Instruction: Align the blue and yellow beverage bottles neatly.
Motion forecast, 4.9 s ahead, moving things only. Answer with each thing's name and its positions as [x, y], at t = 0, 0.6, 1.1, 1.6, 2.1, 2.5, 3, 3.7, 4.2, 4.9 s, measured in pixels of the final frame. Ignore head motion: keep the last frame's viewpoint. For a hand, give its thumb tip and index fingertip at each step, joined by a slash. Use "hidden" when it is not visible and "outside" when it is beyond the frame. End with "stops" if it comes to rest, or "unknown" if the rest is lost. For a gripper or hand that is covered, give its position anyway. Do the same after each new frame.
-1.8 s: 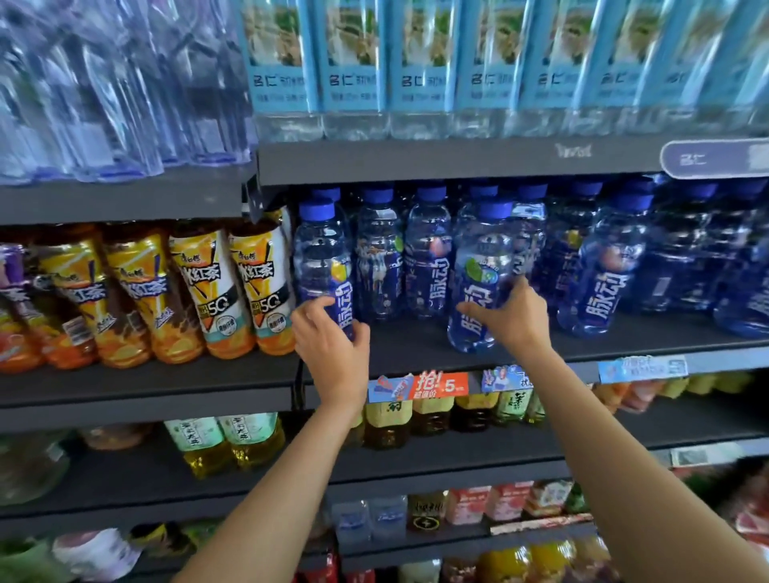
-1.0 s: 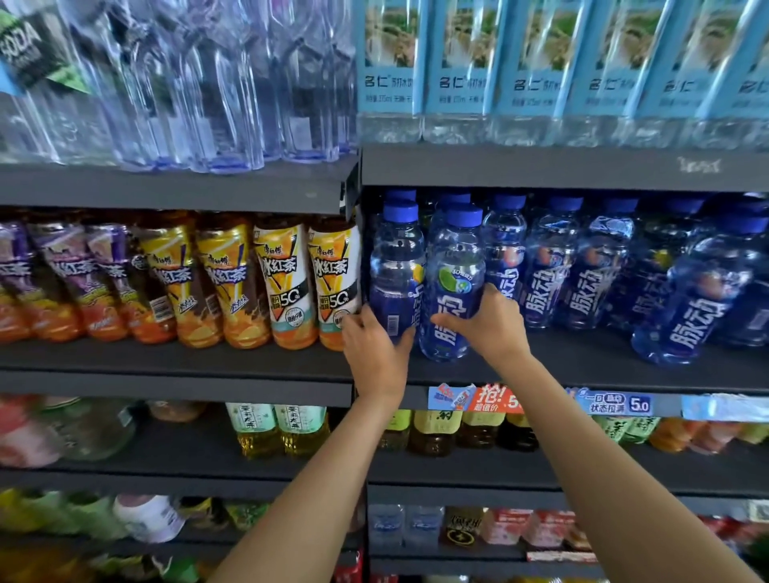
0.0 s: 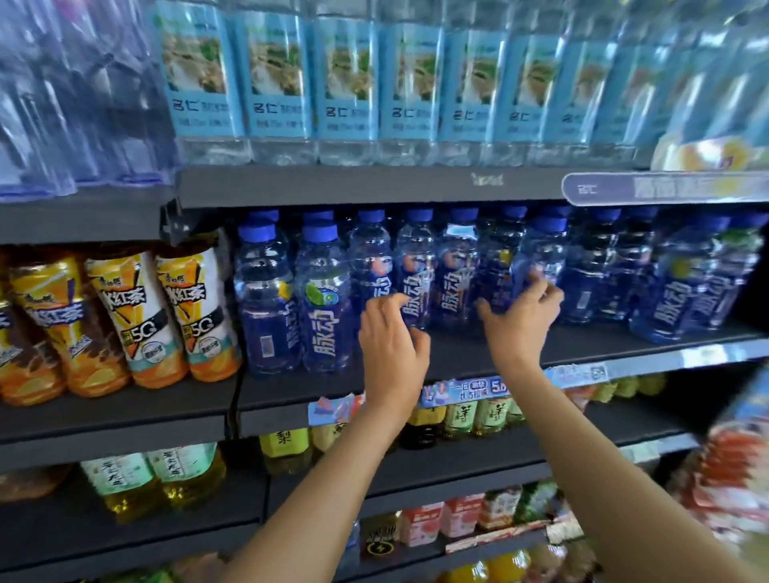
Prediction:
small blue bottle with peach label: [537, 267] [509, 283] [378, 292] [376, 291] [371, 296] stops
small blue bottle with peach label: [729, 274] [729, 274] [729, 274] [729, 274] [729, 274] [729, 274] [720, 268] [608, 270] [432, 288] [431, 286]
small blue bottle with yellow fruit label: [679, 279] [679, 279] [679, 279] [679, 279] [679, 279] [676, 275] [661, 273] stops
left hand: [411, 329]/[403, 301] [482, 328]/[460, 295] [357, 327]/[327, 309] [342, 334]/[296, 311] [506, 311]/[493, 284] [638, 310]/[615, 276] [687, 295]/[633, 271] [607, 314]/[602, 294] [445, 323]/[429, 319] [469, 319]/[466, 291]
right hand: [482, 299]/[527, 280] [482, 313]/[517, 305] [388, 344]/[403, 322] [380, 344]/[398, 328] [543, 307]/[560, 285] [656, 281]/[691, 268] [695, 277]/[729, 266] [607, 300]/[635, 264] [426, 313]/[443, 283] [483, 290]/[485, 269]

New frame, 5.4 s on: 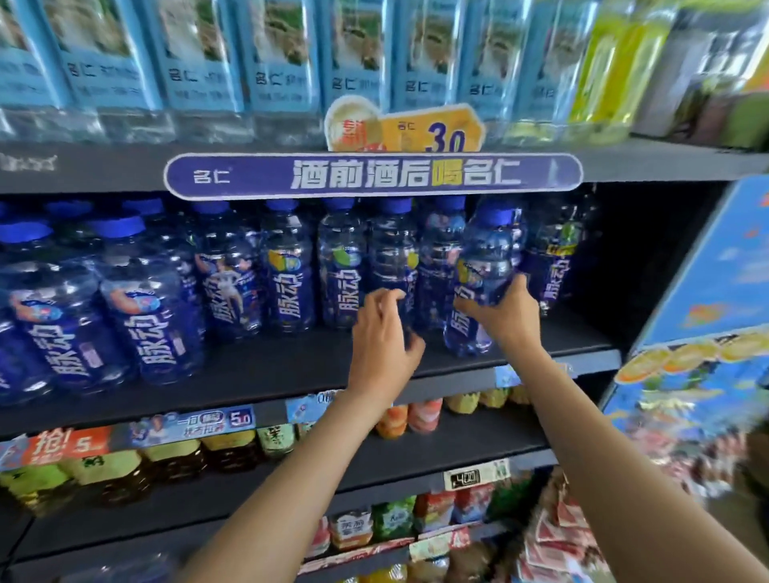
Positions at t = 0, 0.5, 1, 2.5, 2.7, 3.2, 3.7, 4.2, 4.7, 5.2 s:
small blue bottle with yellow fruit label: [482, 279] [275, 297] [225, 290] [219, 293] stops
small blue bottle with lime label: [342, 264] [342, 264] [342, 264] [342, 264] [342, 264] [342, 263] [340, 272] [296, 289] [294, 286] [289, 284]
small blue bottle with yellow fruit label and barcode: [394, 258] [394, 258] [394, 258] [394, 258] [394, 258] [394, 258] [394, 269] [342, 266] [339, 266] hidden
small blue bottle with peach label: [440, 258] [440, 258] [440, 258] [440, 258] [440, 258] [440, 258] [440, 258] [440, 258] [440, 264] [352, 284]
large blue bottle with peach label and yellow band: hidden [489, 260] [489, 260] [498, 273] [499, 267] [502, 261] stops
left hand: [412, 331]/[400, 293] [300, 341]/[257, 313] [226, 337]/[205, 343] [435, 311]/[420, 276] [413, 299]/[390, 265] [364, 285]/[324, 275] [362, 294]/[311, 288] [315, 316]/[271, 314] [298, 319]/[282, 319] [312, 305]/[285, 329]
right hand: [454, 300]/[494, 291] [261, 333]/[297, 294] [216, 328]/[252, 292] [480, 301]/[516, 276] [481, 287]/[521, 271] [399, 272]/[425, 225] [378, 271]/[419, 221] [333, 271]/[365, 224] [416, 261]/[469, 229] [340, 309]/[368, 290]

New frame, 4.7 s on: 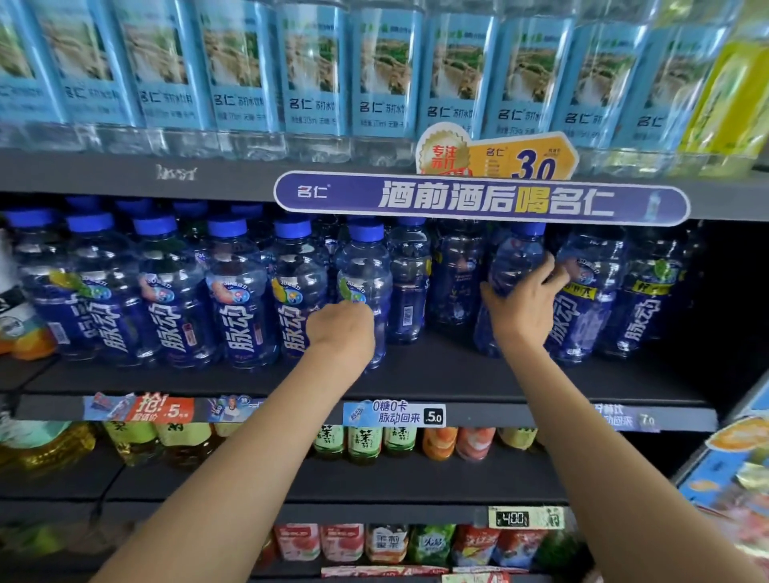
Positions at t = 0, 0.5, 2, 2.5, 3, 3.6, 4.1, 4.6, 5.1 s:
small blue bottle with peach label: [511, 288] [419, 299] stops
large blue bottle with peach label and yellow band: [457, 272] [457, 272] [457, 272] [464, 261] [460, 276] [467, 274] [461, 266] [516, 266] [516, 266]
large blue bottle with peach label and yellow band: hidden [514, 265] [514, 265] [514, 265] [514, 265] [514, 265] [514, 265] [508, 262] [567, 268]
left hand: [364, 326]/[350, 324] [379, 315]/[353, 334] [372, 331]/[321, 316] [423, 327]/[385, 297] [427, 322]/[377, 295] [425, 328]/[379, 303] [429, 324]/[381, 299] [423, 327]/[384, 300] [474, 346]/[465, 316]
right hand: [486, 283]/[546, 257] [405, 322]/[433, 306] [388, 343]/[435, 315] [441, 288]/[485, 262] [474, 304]/[485, 273] [467, 301]/[490, 263] [450, 303]/[480, 292] [504, 313]/[524, 297] [565, 306]/[619, 299]

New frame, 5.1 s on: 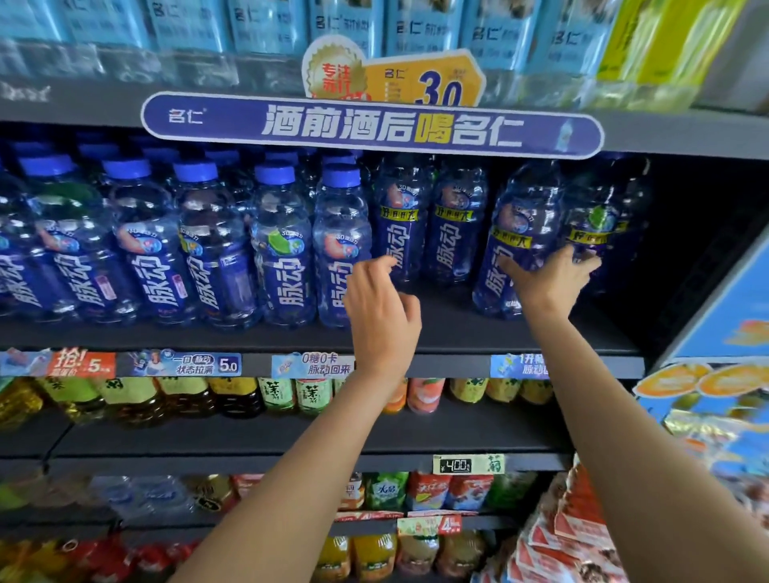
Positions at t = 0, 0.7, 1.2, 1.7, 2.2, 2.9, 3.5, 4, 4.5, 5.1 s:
large blue bottle with peach label and yellow band: [519, 240] [399, 238] stops
large blue bottle with lime label and yellow band: [591, 228] [591, 228] [591, 228] [577, 237] [468, 240] [472, 238] stops
large blue bottle with peach label and yellow band: [455, 219] [455, 219] [455, 219] [455, 219] [455, 219] [455, 219] [528, 218] [521, 219] [523, 222] hidden
large blue bottle with peach label and yellow band: [628, 222] [628, 222] [628, 222] [628, 222] [628, 222] [628, 222] [628, 222] [628, 222] [619, 226] [543, 241]
left hand: [399, 296]/[391, 265] [357, 289]/[305, 262] [410, 291]/[396, 254] [448, 282]/[437, 256] [418, 273]/[371, 243] [417, 285]/[388, 256] [462, 305]/[436, 270] [468, 284]/[428, 255] [468, 284]/[428, 254] [457, 289]/[438, 263]
right hand: [503, 257]/[558, 250] [397, 269]/[427, 244] [475, 256]/[514, 241] [535, 260]/[583, 251] [433, 285]/[479, 255] [472, 279]/[480, 259] [492, 254]/[531, 249] [486, 260]/[533, 226] [581, 241]/[635, 237] [512, 269]/[539, 260]

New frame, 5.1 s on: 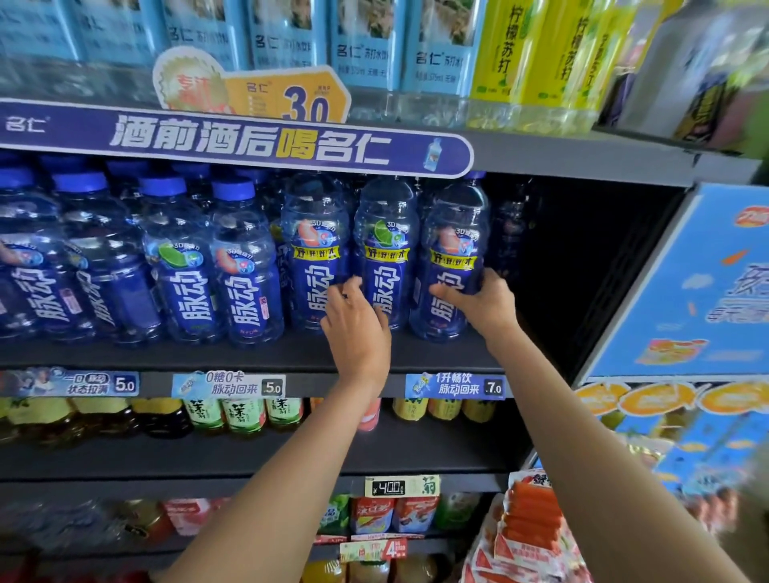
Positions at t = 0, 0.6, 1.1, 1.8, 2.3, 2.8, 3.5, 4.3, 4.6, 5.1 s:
large blue bottle with peach label and yellow band: [509, 231] [513, 233] [510, 239] [522, 267] [516, 264] [516, 260] [524, 266] stops
left hand: [374, 305]/[356, 278] [466, 286]/[419, 253] [464, 289]/[418, 257] [460, 279]/[416, 243] [459, 285]/[418, 249] [454, 308]/[408, 295] [458, 313]/[415, 305] [406, 299]/[357, 297] [379, 294]/[336, 290] [340, 283]/[290, 275]
right hand: [430, 285]/[462, 276] [486, 249]/[534, 240] [481, 269]/[524, 266] [486, 298]/[535, 282] [490, 310]/[528, 307] [490, 302]/[534, 308] [494, 299]/[541, 304] [430, 299]/[475, 300] [421, 297]/[460, 293] [363, 300]/[408, 295]

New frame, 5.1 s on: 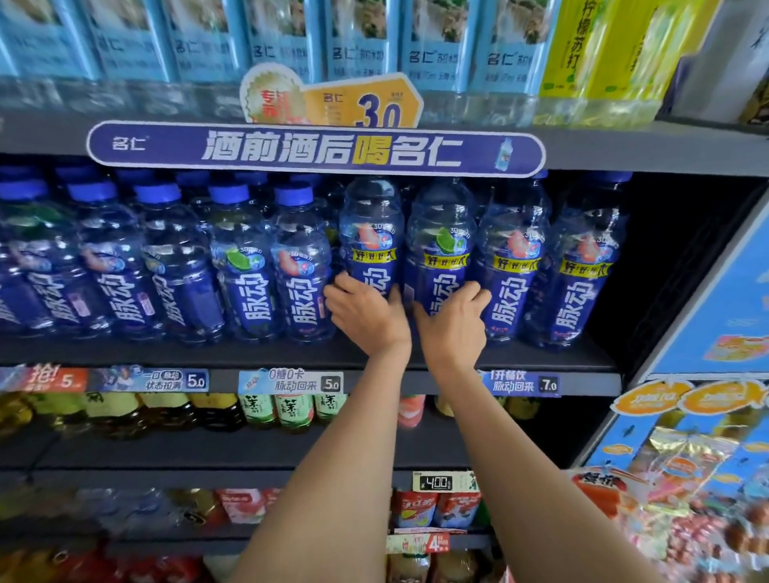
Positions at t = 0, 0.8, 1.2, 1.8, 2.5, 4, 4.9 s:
left hand: [392, 283]/[343, 276] [442, 331]/[402, 305] [445, 317]/[400, 295] [514, 331]/[466, 312] [455, 345]/[431, 334] [390, 311]/[378, 282] [426, 329]/[391, 287]
right hand: [416, 299]/[460, 294] [500, 283]/[546, 286] [477, 296]/[529, 302] [535, 307]/[599, 298] [538, 301]/[563, 288] [403, 273]/[482, 232] [407, 288]/[473, 263]

